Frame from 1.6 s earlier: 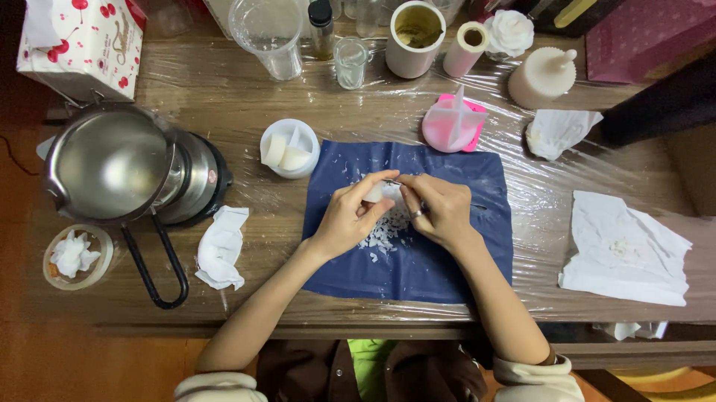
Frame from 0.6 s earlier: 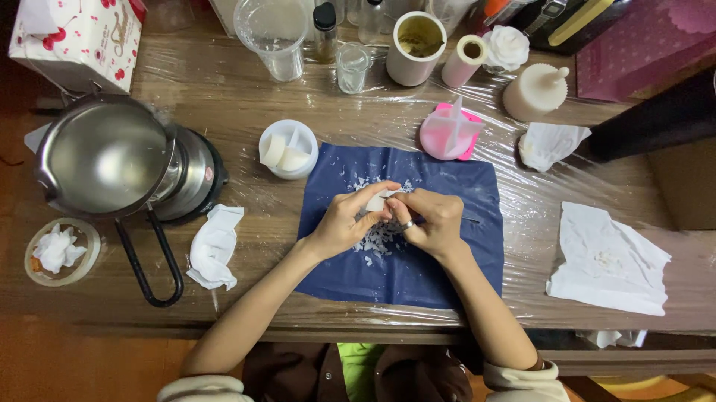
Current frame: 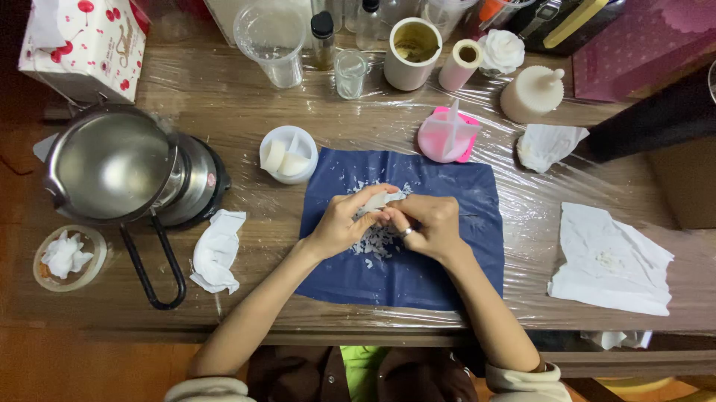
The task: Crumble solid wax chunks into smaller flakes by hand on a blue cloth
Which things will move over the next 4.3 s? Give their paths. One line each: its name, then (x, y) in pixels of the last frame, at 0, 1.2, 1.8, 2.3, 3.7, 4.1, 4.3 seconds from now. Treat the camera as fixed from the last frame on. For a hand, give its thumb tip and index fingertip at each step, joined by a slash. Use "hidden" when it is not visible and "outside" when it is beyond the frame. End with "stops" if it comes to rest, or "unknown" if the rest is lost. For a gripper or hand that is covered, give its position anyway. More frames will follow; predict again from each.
white wax chunk: (378, 201) (376, 202) (380, 207) (364, 187) stops
thin metal carving tool: (399, 200) (398, 203) (405, 213) (388, 191) (388, 201) (388, 190) (383, 193)
left hand: (388, 215)/(395, 190) (390, 214)/(392, 188) (395, 223)/(397, 188) (370, 188)/(384, 174) (382, 205)/(381, 184) (376, 206)/(378, 185) (375, 201)/(378, 184)
right hand: (388, 209)/(386, 214) (391, 212)/(387, 216) (395, 212)/(401, 215) (394, 199)/(392, 197) (387, 212)/(391, 218) (399, 197)/(387, 185) (395, 198)/(382, 182)

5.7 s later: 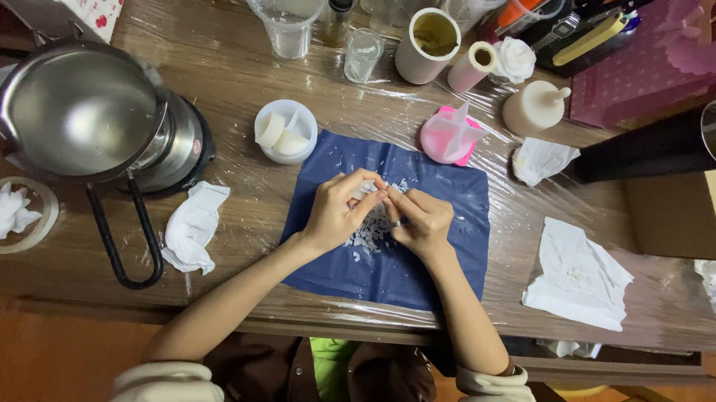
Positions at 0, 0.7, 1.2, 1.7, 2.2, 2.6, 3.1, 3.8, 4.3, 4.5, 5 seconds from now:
white wax chunk: (364, 190) (353, 182) (361, 183) (360, 171) (358, 174) (368, 186) (372, 190) (360, 186) (354, 179) stops
thin metal carving tool: (386, 192) (391, 190) (392, 188) (384, 196) (391, 187) (387, 198) (385, 196) (385, 184) (395, 183) stops
left hand: (387, 193)/(386, 190) (381, 187)/(374, 180) (371, 196)/(379, 181) (365, 195)/(373, 166) (376, 194)/(373, 169) (394, 211)/(384, 182) (390, 199)/(389, 186) (385, 183)/(380, 190) (381, 184)/(374, 182) (377, 181)/(375, 179) (373, 177)/(379, 175)
right hand: (390, 198)/(384, 196) (397, 190)/(395, 187) (402, 193)/(398, 188) (390, 201)/(387, 197) (401, 195)/(394, 191) (393, 205)/(389, 198) (394, 203)/(390, 202) (396, 190)/(391, 188) (405, 183)/(403, 180) (409, 183)/(408, 178) (408, 188)/(408, 182)

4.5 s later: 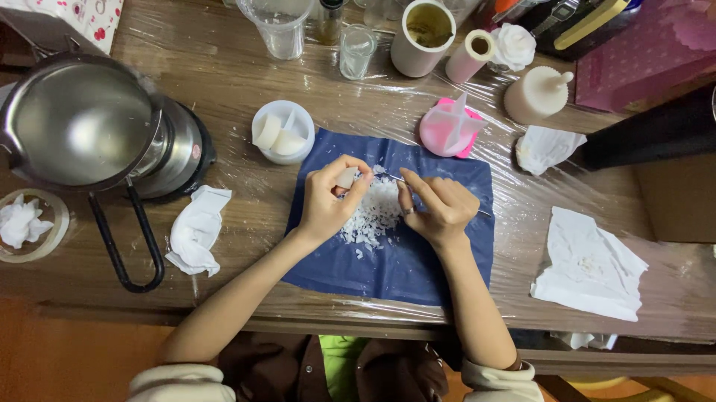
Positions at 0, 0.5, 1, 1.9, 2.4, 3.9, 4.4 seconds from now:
white wax chunk: (347, 178) (344, 177) (365, 178) (367, 184) (361, 186) (367, 181) (362, 177)
thin metal carving tool: (395, 178) (395, 181) (386, 194) (376, 193) (380, 185) (394, 181) (395, 180)
left hand: (372, 179)/(370, 177) (367, 176)/(373, 173) (389, 202)/(388, 171) (385, 192)/(386, 178) (383, 186)/(382, 190) (381, 192)/(389, 168) (377, 188)/(386, 164)
right hand: (405, 180)/(404, 175) (404, 185)/(404, 179) (395, 197)/(392, 189) (391, 198)/(383, 195) (389, 193)/(384, 192) (403, 188)/(397, 184) (407, 183)/(405, 186)

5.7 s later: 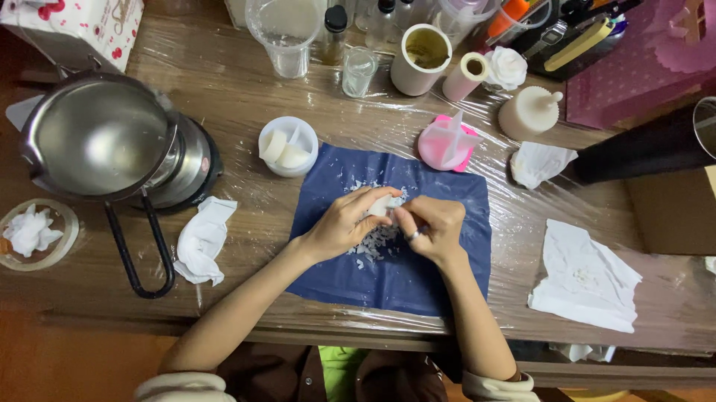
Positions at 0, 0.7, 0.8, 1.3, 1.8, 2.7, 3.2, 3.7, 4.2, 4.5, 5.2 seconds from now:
right hand: (397, 207)/(401, 220) (395, 209)/(398, 218) (394, 210)/(397, 219) (391, 219)/(393, 228) (400, 204)/(406, 213) (391, 222)/(395, 229) (403, 209)/(405, 218) (395, 211)/(396, 221) (393, 223)/(395, 228) (403, 211)/(404, 218) (393, 220)/(393, 228)

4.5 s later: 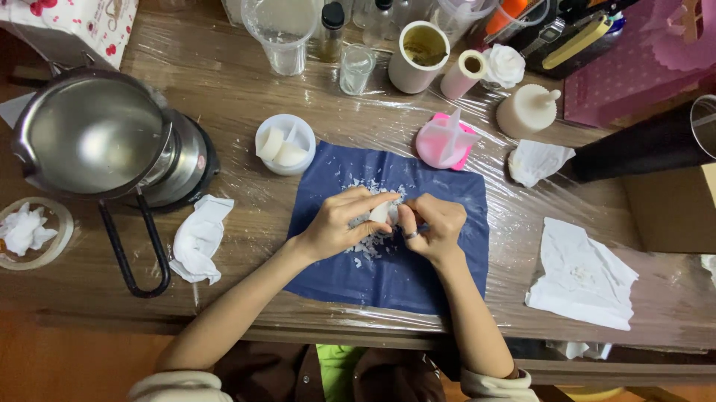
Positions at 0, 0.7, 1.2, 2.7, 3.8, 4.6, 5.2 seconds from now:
white wax chunk: (379, 212) (377, 207) (375, 206) (360, 175) (369, 188) stops
thin metal carving tool: (401, 203) (399, 210) (398, 214) (392, 188) (382, 195) (387, 199) (378, 198)
left hand: (392, 226)/(397, 193) (389, 224)/(393, 192) (388, 222)/(392, 188) (371, 182)/(379, 162) (366, 180)/(375, 193) (387, 202)/(386, 179) (381, 201)/(383, 175)
right hand: (401, 209)/(402, 217) (391, 218)/(391, 226) (393, 217)/(404, 221) (397, 193)/(400, 197) (388, 201)/(388, 200) (383, 208)/(382, 212) (386, 207)/(378, 202)

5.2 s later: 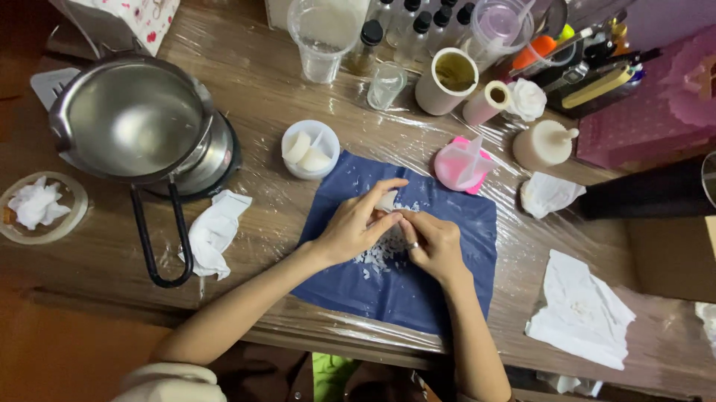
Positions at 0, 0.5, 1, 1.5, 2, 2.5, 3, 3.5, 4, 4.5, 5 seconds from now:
thin metal carving tool: (394, 211) (389, 208) (401, 210) (402, 211) (402, 209) (401, 210) (399, 209) (405, 211) stops
left hand: (398, 214)/(403, 189) (402, 214)/(407, 186) (406, 216)/(412, 196) (402, 215)/(406, 203) (404, 213)/(406, 203) (404, 212)/(404, 204) (402, 207)/(399, 206) (399, 205)/(397, 203) (398, 209)/(399, 204) (393, 201)/(395, 198) (402, 221)/(407, 204)
right hand: (401, 220)/(393, 214) (403, 220)/(397, 214) (407, 218)/(400, 218) (404, 219)/(399, 220) (405, 219)/(401, 219) (407, 217)/(403, 218) (411, 215)/(406, 215) (410, 213)/(409, 212) (413, 215)/(411, 212) (421, 215)/(412, 209) (416, 214)/(408, 215)

